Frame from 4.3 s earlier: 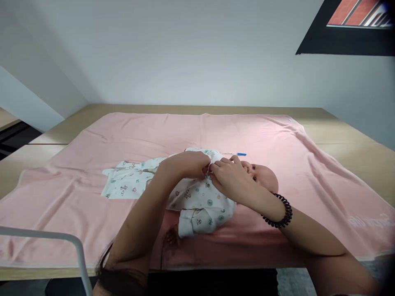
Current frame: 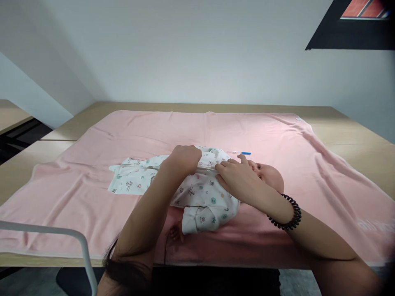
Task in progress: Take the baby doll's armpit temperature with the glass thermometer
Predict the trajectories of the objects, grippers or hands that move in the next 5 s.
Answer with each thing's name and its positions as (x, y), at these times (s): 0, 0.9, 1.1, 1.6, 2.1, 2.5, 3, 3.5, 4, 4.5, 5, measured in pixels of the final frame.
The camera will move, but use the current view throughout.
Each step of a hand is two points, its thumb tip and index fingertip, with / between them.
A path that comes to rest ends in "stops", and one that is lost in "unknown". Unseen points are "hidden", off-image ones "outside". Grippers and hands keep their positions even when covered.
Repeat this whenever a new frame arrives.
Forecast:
glass thermometer with blue end: (237, 152) (237, 152) (237, 152) (237, 152) (237, 152) (237, 152) hidden hidden hidden (237, 152) (243, 128)
right hand: (224, 173)/(222, 176) (238, 189)/(235, 194) (243, 203)/(236, 211) (234, 176)/(238, 185) (233, 171)/(231, 179) (232, 177)/(234, 184) (237, 167)/(229, 171) (242, 165)/(233, 170) (235, 154)/(234, 144) (249, 154)/(247, 154) (257, 128)/(257, 129)

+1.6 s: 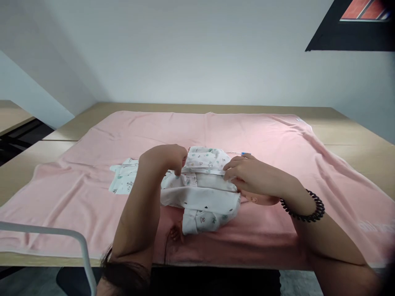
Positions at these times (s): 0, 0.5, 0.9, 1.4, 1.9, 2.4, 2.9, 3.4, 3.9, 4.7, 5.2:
glass thermometer with blue end: (237, 153) (237, 153) (237, 153) hidden hidden hidden (237, 153) (243, 129) (224, 153) (219, 157) (219, 158)
right hand: (234, 176)/(239, 186) (233, 172)/(231, 179) (232, 177)/(234, 184) (237, 167)/(229, 171) (242, 166)/(233, 170) (235, 154)/(234, 144) (249, 155)/(247, 155) (257, 129)/(257, 129) (238, 148)/(236, 153) (227, 159)/(226, 158) (225, 161)/(222, 148)

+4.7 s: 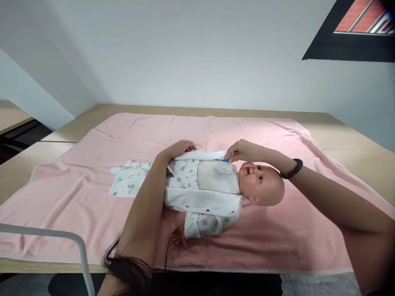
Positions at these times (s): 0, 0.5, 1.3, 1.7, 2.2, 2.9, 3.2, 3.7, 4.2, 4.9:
white patterned baby shirt: (204, 197) (204, 197) (204, 197) (204, 197) (204, 197) (201, 194) (197, 190) (198, 194) (200, 191) (203, 188)
right hand: (229, 162)/(227, 161) (226, 163)/(223, 151) (227, 156)/(230, 154) (230, 160)/(227, 159) (224, 161)/(219, 161) (200, 200)/(182, 183) (196, 219)/(191, 205) (213, 203)/(206, 207) (218, 189)/(220, 190) (229, 132)/(213, 136)

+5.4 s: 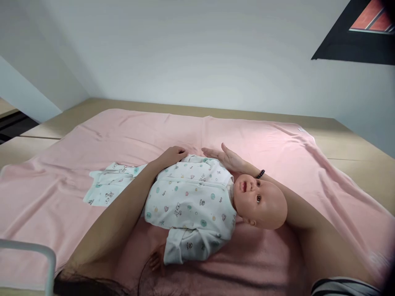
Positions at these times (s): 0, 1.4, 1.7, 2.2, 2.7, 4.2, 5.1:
right hand: (213, 152)/(202, 155) (219, 146)/(202, 158) (220, 144)/(202, 156) (219, 146)/(201, 160) (219, 148)/(202, 156) (222, 147)/(201, 158) (224, 146)/(199, 161)

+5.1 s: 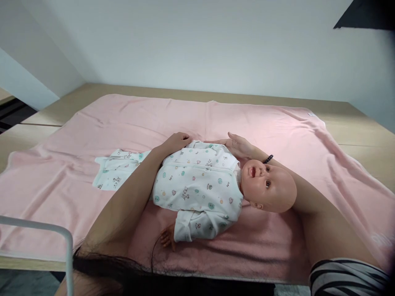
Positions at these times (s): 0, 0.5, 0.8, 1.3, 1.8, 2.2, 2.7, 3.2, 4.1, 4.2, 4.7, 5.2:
right hand: (231, 130)/(204, 146) (233, 129)/(205, 145) (234, 127)/(204, 144) (234, 126)/(205, 146) (234, 131)/(204, 146) (229, 132)/(209, 149) (232, 131)/(210, 149) (227, 132)/(210, 147) (231, 137)/(203, 152) (233, 135)/(206, 150) (226, 141)/(200, 155) (234, 128)/(227, 125)

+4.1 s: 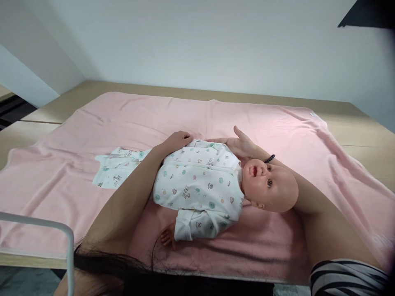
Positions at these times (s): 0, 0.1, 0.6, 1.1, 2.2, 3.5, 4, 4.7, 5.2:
glass thermometer with blue end: hidden hidden hidden hidden hidden hidden (223, 153) (221, 153) (232, 113)
white patterned baby shirt: (199, 186) (199, 186) (199, 186) (199, 186) (193, 199) (192, 201) (195, 200) stops
left hand: (193, 139)/(184, 142) (193, 139)/(183, 142) (193, 140)/(183, 142) (193, 140)/(184, 142) (192, 140)/(184, 142) (192, 143)/(182, 141) (188, 131)/(176, 142) (187, 142)/(187, 138) (195, 118)/(195, 120)
right hand: (233, 136)/(204, 151) (235, 134)/(207, 149) (228, 140)/(201, 154) (236, 127)/(228, 124) (255, 275)/(217, 262) (236, 163)/(218, 145) (233, 152)/(222, 146) (230, 156)/(226, 155) (264, 110)/(261, 106)

